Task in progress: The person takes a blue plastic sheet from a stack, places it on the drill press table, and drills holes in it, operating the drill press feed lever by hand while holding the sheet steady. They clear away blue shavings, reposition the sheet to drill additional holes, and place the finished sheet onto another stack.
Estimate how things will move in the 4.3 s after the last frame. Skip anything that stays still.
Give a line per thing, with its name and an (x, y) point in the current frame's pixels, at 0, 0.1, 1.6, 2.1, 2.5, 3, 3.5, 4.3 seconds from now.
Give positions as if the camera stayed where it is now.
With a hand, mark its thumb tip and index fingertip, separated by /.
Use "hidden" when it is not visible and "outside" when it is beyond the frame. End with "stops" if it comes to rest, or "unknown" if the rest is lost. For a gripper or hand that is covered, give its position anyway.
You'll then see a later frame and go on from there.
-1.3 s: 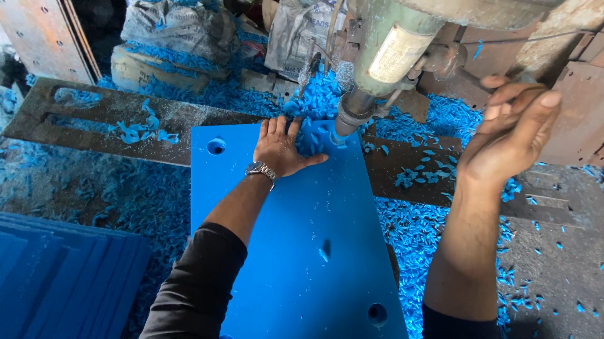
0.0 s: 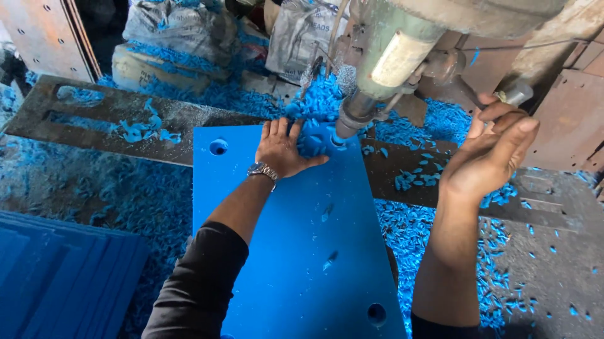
blue plastic sheet with corner holes: (289, 229) (290, 230) (295, 271) (294, 276) (297, 274) (295, 275) (293, 276) (298, 280)
metal drill press feed lever: (469, 93) (470, 92) (437, 119) stops
small dark deburring tool: hidden hidden (377, 189) (352, 189) (374, 207) (424, 179) (484, 238) hidden
left hand: (325, 160)/(298, 119) (325, 160)/(298, 119) (336, 209)/(311, 161) (339, 214)/(320, 168) (341, 214)/(320, 168) (345, 214)/(321, 169) (424, 283)/(422, 253) (211, 249)/(193, 234)
right hand: (534, 129)/(502, 130) (534, 129)/(503, 132) (366, 192)/(364, 186) (349, 187)/(355, 187) (362, 207)/(364, 205) (418, 170)/(422, 170) (472, 229)/(479, 226) outside

